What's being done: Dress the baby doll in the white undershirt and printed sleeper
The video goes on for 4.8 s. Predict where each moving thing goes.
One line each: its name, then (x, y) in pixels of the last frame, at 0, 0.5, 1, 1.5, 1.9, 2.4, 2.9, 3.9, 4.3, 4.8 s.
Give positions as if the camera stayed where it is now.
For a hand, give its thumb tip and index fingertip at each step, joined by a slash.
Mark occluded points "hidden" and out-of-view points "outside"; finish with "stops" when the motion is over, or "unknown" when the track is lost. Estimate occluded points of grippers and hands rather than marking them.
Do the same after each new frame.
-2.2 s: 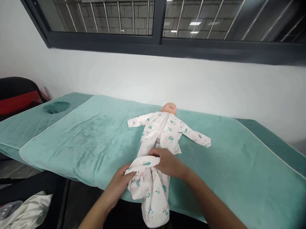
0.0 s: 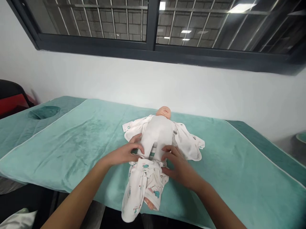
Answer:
white printed baby pants: (145, 181) (145, 177) (147, 175) (155, 161) (157, 157) (156, 156) (158, 157) (162, 158) (159, 155) (158, 156)
left hand: (141, 159)/(145, 155) (149, 156)/(148, 159) (147, 153)/(149, 154) (149, 127)/(149, 130) (148, 137)/(144, 138) (146, 122)/(142, 124) (148, 136)/(151, 132) (148, 140)/(152, 131) (150, 139)/(152, 133) (153, 133)/(153, 127)
right hand: (165, 168)/(164, 165) (166, 152)/(166, 153) (166, 144)/(162, 134) (170, 127)/(169, 127) (169, 130)/(168, 125) (169, 129)/(169, 129) (172, 128)/(173, 131) (177, 133)/(177, 137) (175, 141)/(174, 138) (173, 137)/(174, 137)

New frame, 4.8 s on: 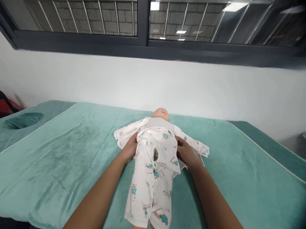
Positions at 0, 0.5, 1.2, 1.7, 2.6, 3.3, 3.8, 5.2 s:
white printed baby pants: (154, 172) (155, 175) (155, 166) (155, 166) (161, 164) (164, 165) (158, 162) (156, 163)
left hand: (148, 143)/(148, 134) (143, 137)/(145, 135) (147, 125)/(146, 126) (144, 128)/(147, 129) (151, 139)/(154, 135) (152, 145)/(155, 141) (152, 137)/(153, 134) (149, 133)/(145, 131)
right hand: (172, 147)/(173, 145) (175, 139)/(174, 139) (170, 128)/(172, 131) (171, 129)/(172, 133) (176, 140)/(171, 138) (171, 141)/(168, 137) (170, 139)/(167, 133) unknown

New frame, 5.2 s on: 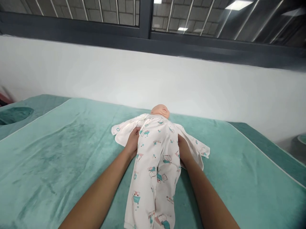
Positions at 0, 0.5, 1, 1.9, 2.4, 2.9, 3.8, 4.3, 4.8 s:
white printed baby pants: (155, 165) (152, 166) (155, 166) (157, 166) (157, 166) (162, 169) (154, 168) (154, 166) (153, 164)

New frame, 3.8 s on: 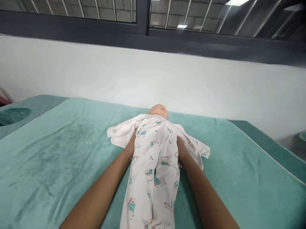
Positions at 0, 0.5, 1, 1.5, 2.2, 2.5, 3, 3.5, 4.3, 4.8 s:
white printed baby pants: (153, 168) (153, 166) (152, 164) (160, 164) (159, 170) (159, 173) (159, 172) (159, 181) (154, 188) (156, 184)
baby doll: (156, 142) (155, 142) (155, 140) (159, 141) (157, 145) (158, 147) (157, 152) stops
left hand: (146, 131)/(148, 132) (146, 134)/(148, 131) (146, 137)/(149, 136) (151, 158)/(153, 144) (146, 182)/(150, 183) (138, 177)/(142, 181) outside/(147, 198) outside unknown
right hand: (166, 139)/(163, 136) (167, 138)/(163, 132) (167, 138)/(164, 129) (171, 136)/(167, 127) (168, 140)/(167, 128) (170, 170)/(164, 157) (182, 176)/(172, 175) outside/(174, 223) outside outside

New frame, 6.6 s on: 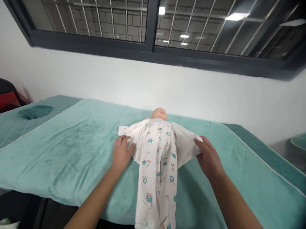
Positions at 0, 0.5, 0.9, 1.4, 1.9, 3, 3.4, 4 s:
left hand: (133, 144)/(133, 140) (136, 126)/(136, 129) (158, 125)/(160, 129) (160, 117)/(161, 119) (161, 119)/(161, 119) stops

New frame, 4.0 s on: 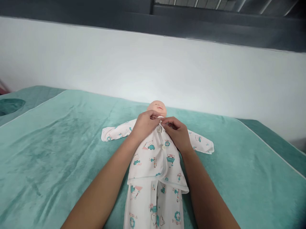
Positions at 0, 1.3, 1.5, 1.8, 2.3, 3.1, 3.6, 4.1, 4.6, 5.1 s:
left hand: (161, 119)/(162, 118) (159, 118)/(160, 113) (159, 119)/(161, 114) (157, 117)/(160, 113) (154, 119)/(160, 116) (161, 131)/(160, 133) (161, 126)/(160, 130) (162, 125)/(160, 131) (162, 126)/(160, 132) (164, 132)/(161, 133)
right hand: (163, 124)/(162, 124) (163, 124)/(163, 119) (163, 125)/(162, 117) (162, 124)/(161, 120) (163, 124)/(162, 122) (166, 130)/(168, 137) (165, 125)/(168, 133) (165, 125)/(165, 133) (164, 132)/(164, 128) (161, 133)/(164, 129)

